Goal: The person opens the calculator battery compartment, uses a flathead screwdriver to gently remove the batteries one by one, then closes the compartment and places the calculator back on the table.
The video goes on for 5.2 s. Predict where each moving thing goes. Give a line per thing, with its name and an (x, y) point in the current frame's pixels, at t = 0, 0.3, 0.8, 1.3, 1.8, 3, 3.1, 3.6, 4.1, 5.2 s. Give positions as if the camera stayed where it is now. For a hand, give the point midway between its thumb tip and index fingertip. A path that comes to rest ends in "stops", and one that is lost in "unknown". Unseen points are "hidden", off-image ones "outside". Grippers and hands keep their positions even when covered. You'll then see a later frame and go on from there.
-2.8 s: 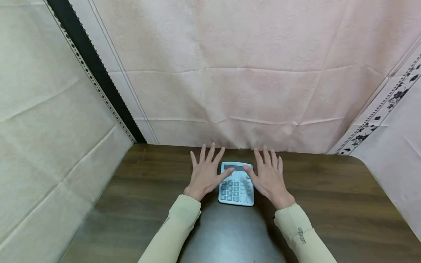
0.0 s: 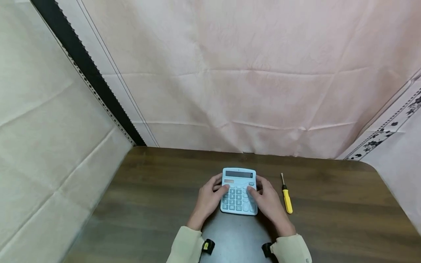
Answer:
right hand: (251, 181) (251, 182) (250, 181) (253, 179) (253, 180) stops

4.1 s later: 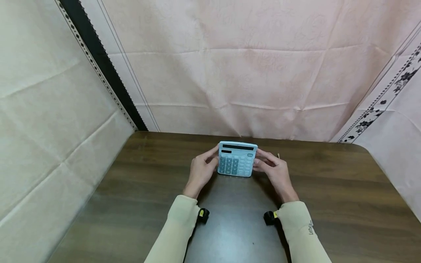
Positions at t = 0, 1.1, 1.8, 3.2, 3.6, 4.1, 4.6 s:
light blue calculator: (237, 159) (239, 161) (238, 167) stops
left hand: (217, 150) (220, 150) (220, 155) (223, 161) stops
right hand: (254, 155) (253, 157) (252, 159) (250, 164) stops

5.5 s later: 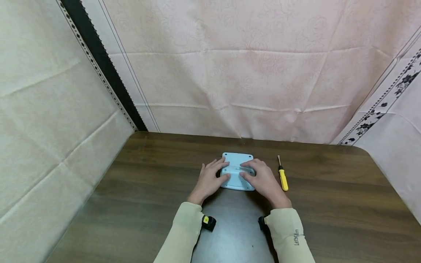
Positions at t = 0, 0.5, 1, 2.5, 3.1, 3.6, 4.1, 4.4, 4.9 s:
light blue battery cover: (236, 173) (236, 173) (236, 173) (236, 173) (236, 173) (236, 172) (238, 172) (239, 170) (246, 167)
right hand: (239, 170) (238, 172) (237, 172) (237, 172) (237, 172) (236, 171) (238, 169) (239, 168) (247, 166)

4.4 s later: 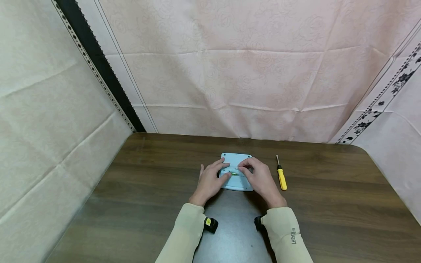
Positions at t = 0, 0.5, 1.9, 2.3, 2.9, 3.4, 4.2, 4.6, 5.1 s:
yellow-handled screwdriver: (281, 174) (281, 174) (281, 174) (281, 174) (281, 174) (281, 174) (280, 171) (280, 173) (285, 166)
light blue battery cover: (237, 170) (244, 167) (262, 173) (263, 177) stops
right hand: (238, 168) (245, 166) (262, 168) (263, 172) (263, 174) (265, 171) (278, 175) (281, 182) (287, 170)

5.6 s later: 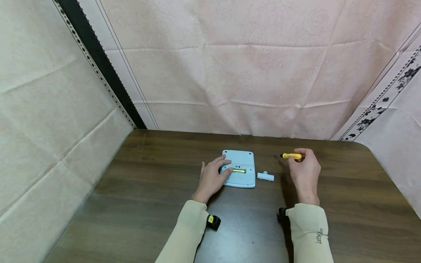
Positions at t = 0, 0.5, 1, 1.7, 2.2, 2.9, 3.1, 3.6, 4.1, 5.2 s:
yellow-handled screwdriver: (289, 156) (289, 154) (286, 154) (269, 153) (258, 156) (258, 157) (260, 157) (264, 157) (259, 156) (251, 157)
right hand: (292, 154) (293, 149) (290, 146) (275, 144) (263, 147) (262, 149) (265, 149) (271, 149) (264, 147) (251, 148)

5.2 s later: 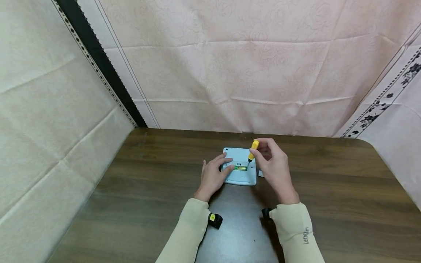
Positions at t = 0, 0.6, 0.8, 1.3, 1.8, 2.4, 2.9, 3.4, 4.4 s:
yellow-handled screwdriver: (252, 155) (260, 153) (262, 153) (263, 153) (268, 151) (284, 151) (290, 151) (294, 153) (291, 164)
right hand: (252, 147) (265, 144) (268, 144) (269, 143) (276, 142) (290, 145) (295, 147) (299, 150) (294, 167)

